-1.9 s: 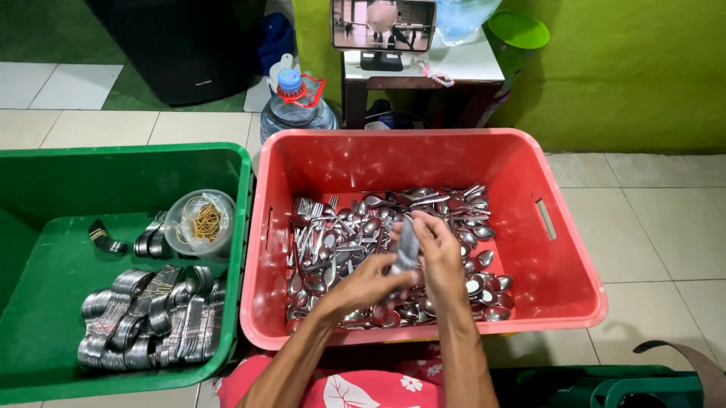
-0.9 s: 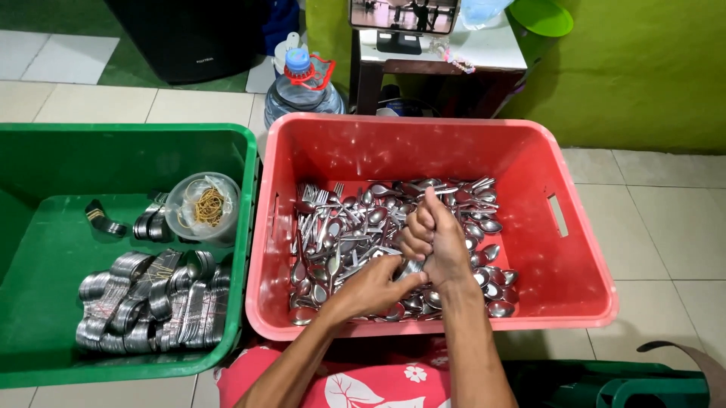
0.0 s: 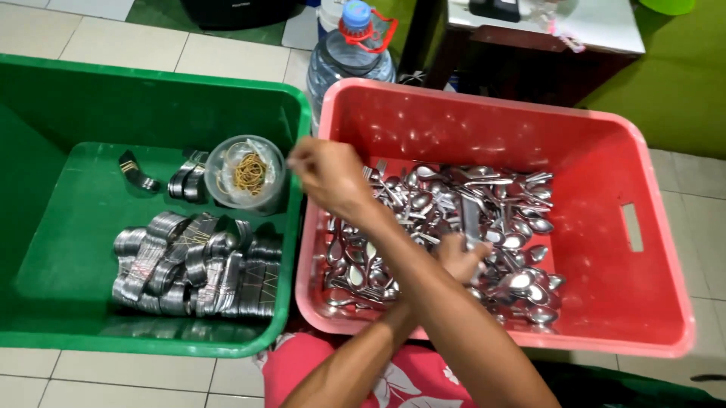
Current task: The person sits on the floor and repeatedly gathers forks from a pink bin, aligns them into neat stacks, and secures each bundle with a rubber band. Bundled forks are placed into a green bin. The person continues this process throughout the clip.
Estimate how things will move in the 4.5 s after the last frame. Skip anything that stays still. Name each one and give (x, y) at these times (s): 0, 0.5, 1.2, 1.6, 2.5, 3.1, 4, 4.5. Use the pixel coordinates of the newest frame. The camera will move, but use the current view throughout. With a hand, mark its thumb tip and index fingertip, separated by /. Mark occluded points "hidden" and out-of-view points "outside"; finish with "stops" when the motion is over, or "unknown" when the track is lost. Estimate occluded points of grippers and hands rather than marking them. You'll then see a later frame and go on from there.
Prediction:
stack of metal cutlery: (472, 232) (493, 247) (470, 225) (415, 190) (421, 199) (421, 217) (414, 245) (411, 246)
yellow rubber band: hidden hidden (227, 137) (467, 189) (461, 213) (461, 217) hidden hidden
left hand: (490, 251)/(485, 264) (500, 267)/(482, 283) (483, 245)/(482, 254) (442, 180)/(448, 186) (453, 217)/(449, 219) (445, 226)/(437, 247) (417, 271)/(409, 269) (415, 272)/(405, 271)
right hand: (288, 167)/(287, 162) (251, 162)/(247, 165) (230, 130)/(232, 126) (470, 186)/(466, 184) (477, 206)/(469, 218) (482, 202)/(467, 191) (429, 229)/(439, 227) (422, 236)/(434, 234)

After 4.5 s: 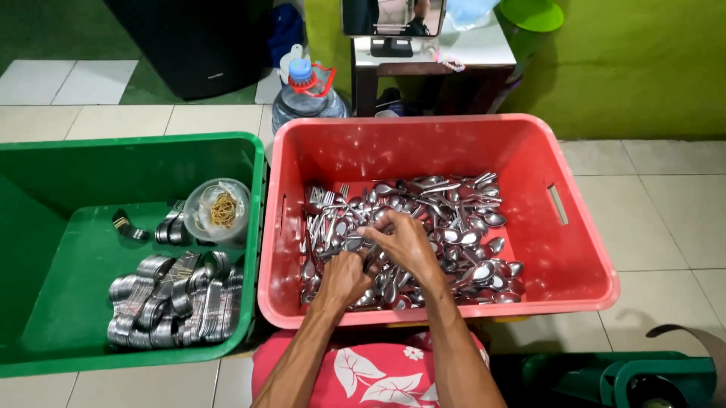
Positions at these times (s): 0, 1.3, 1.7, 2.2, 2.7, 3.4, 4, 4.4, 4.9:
stack of metal cutlery: (363, 247) (371, 239) (351, 239) (376, 258) (346, 237) (362, 247) (382, 249) (368, 249) (371, 252)
left hand: (374, 272)/(368, 274) (374, 271)/(371, 273) (374, 248)/(373, 248) (383, 277)/(379, 282) (368, 248)/(372, 245) (379, 257)/(377, 269) (394, 262)/(394, 276) (381, 250)/(392, 251) (391, 255)/(395, 272)
right hand: (362, 233)/(375, 232) (357, 255)/(374, 248) (405, 249)/(399, 263) (390, 220)/(382, 223) (442, 246)/(423, 255) (410, 281)/(416, 287) (398, 217)/(391, 218) (414, 283)/(415, 289) (418, 232)/(409, 233)

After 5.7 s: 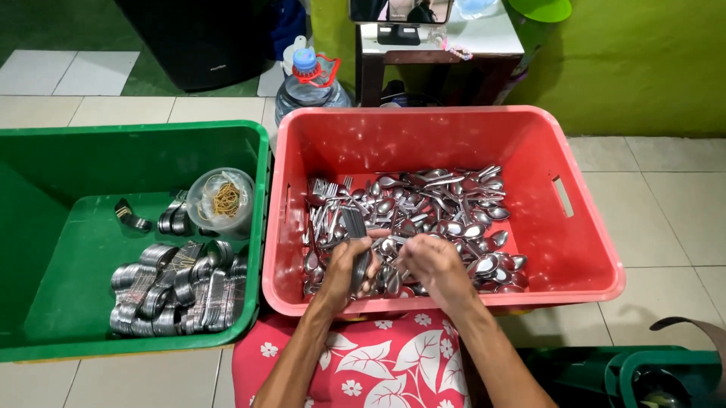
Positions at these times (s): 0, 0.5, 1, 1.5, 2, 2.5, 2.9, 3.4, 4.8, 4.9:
stack of metal cutlery: (358, 240) (395, 254) (367, 242) (369, 242) (363, 243) (397, 259) (380, 260) (374, 238) (378, 253) (381, 250)
yellow rubber band: (365, 240) (392, 253) (381, 247) (383, 244) (371, 240) (395, 258) (380, 257) hidden (374, 257) (376, 254)
left hand: (369, 231)/(387, 257) (411, 263)/(399, 276) (374, 235)/(393, 247) (377, 235)/(399, 250) (378, 239)/(392, 246) (403, 268)/(399, 268) (396, 263)/(389, 278) (386, 240)/(379, 270) (378, 264)/(378, 253) (380, 266)/(375, 254)
right hand: (408, 242)/(403, 249) (397, 222)/(391, 231) (397, 265)/(401, 272) (417, 248)/(412, 262) (422, 237)/(413, 246) (408, 229)/(401, 233) (390, 255)/(386, 261) (405, 245)/(399, 257) (396, 231)/(387, 234) (398, 232)/(390, 233)

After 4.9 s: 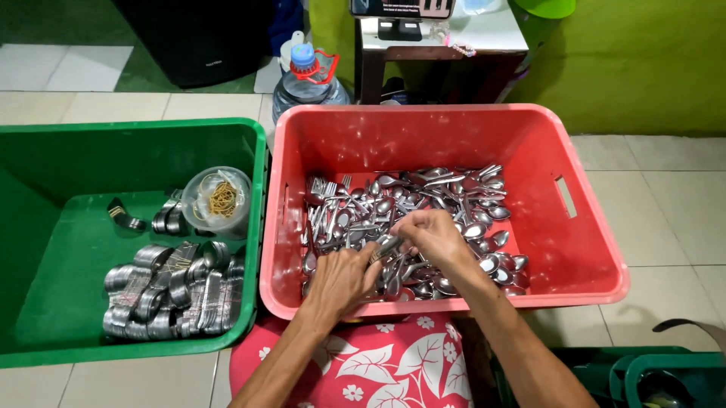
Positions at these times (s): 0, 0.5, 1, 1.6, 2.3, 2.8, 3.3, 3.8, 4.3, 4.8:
stack of metal cutlery: (382, 249) (380, 249) (321, 258) (178, 276) (195, 288) stops
left hand: (382, 266)/(375, 254) (383, 263)/(369, 261) (344, 257)/(334, 265) (192, 275)/(170, 286) (294, 263)/(287, 247) (294, 264)/(294, 260) (288, 263)/(292, 261) stops
right hand: (400, 232)/(392, 232) (389, 240)/(386, 237) (405, 246)/(410, 226) (434, 266)/(435, 267) (441, 264)/(443, 270) (409, 241)/(414, 240) (406, 223)/(402, 228) (375, 224)/(376, 225) (358, 219)/(369, 225) (353, 223)/(366, 227)

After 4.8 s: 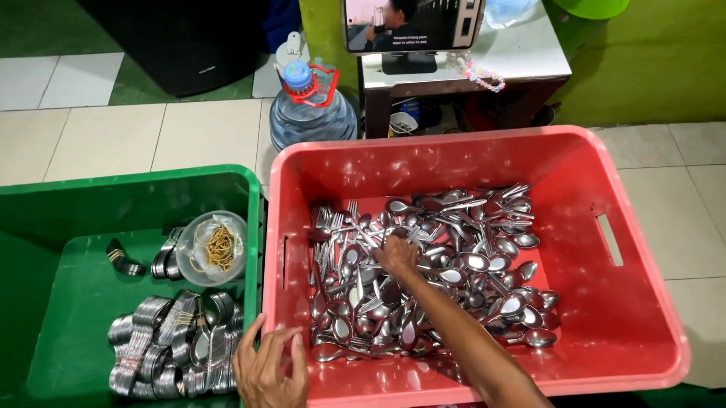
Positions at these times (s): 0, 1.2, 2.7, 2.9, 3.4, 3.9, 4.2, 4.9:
small bunch of metal forks: (383, 240) (349, 210) (406, 243) (404, 242) (407, 248) (376, 231) (371, 238) (373, 229)
left hand: (296, 338)/(300, 335) (340, 238)/(357, 227) (405, 265)/(401, 259) (399, 260)/(401, 254) (409, 261)/(412, 281) (384, 243)/(393, 237) (374, 252)/(381, 258) (370, 244)/(383, 242)
right hand: (370, 250)/(384, 255) (420, 225)/(411, 223) (413, 223)/(408, 223) (414, 225)/(409, 229) (410, 223)/(405, 228) (401, 253)/(399, 255) (389, 280)/(396, 274) (401, 229)/(405, 235)

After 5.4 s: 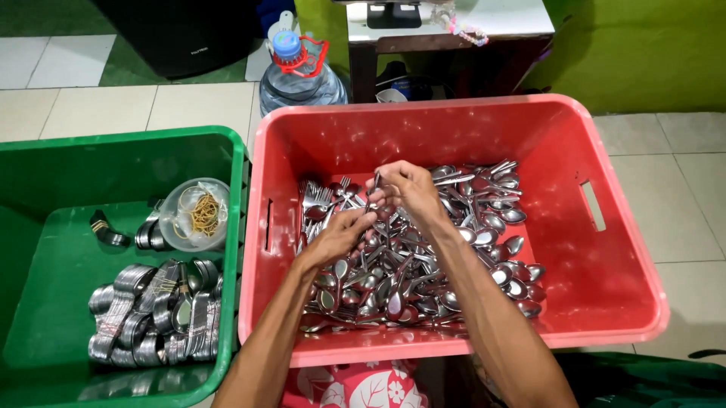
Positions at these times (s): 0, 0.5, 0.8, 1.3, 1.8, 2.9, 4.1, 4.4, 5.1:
small bunch of metal forks: (370, 202) (351, 195) (318, 188) (327, 186) (346, 193) (367, 207) (343, 191) (336, 188) (365, 200)
left hand: (372, 216)/(371, 233) (356, 208)/(364, 213) (326, 195)/(340, 193) (332, 197)/(345, 195) (348, 209)/(357, 213) (360, 227)/(376, 222) (347, 203)/(359, 202) (342, 201)/(352, 199) (358, 211)/(372, 222)
right hand: (383, 171)/(377, 172) (377, 163)/(368, 174) (360, 249)/(361, 248) (355, 266)/(359, 262) (357, 256)/(363, 253) (375, 174)/(385, 164) (382, 252)/(376, 244) (376, 222)/(374, 224) (369, 180)/(373, 171)

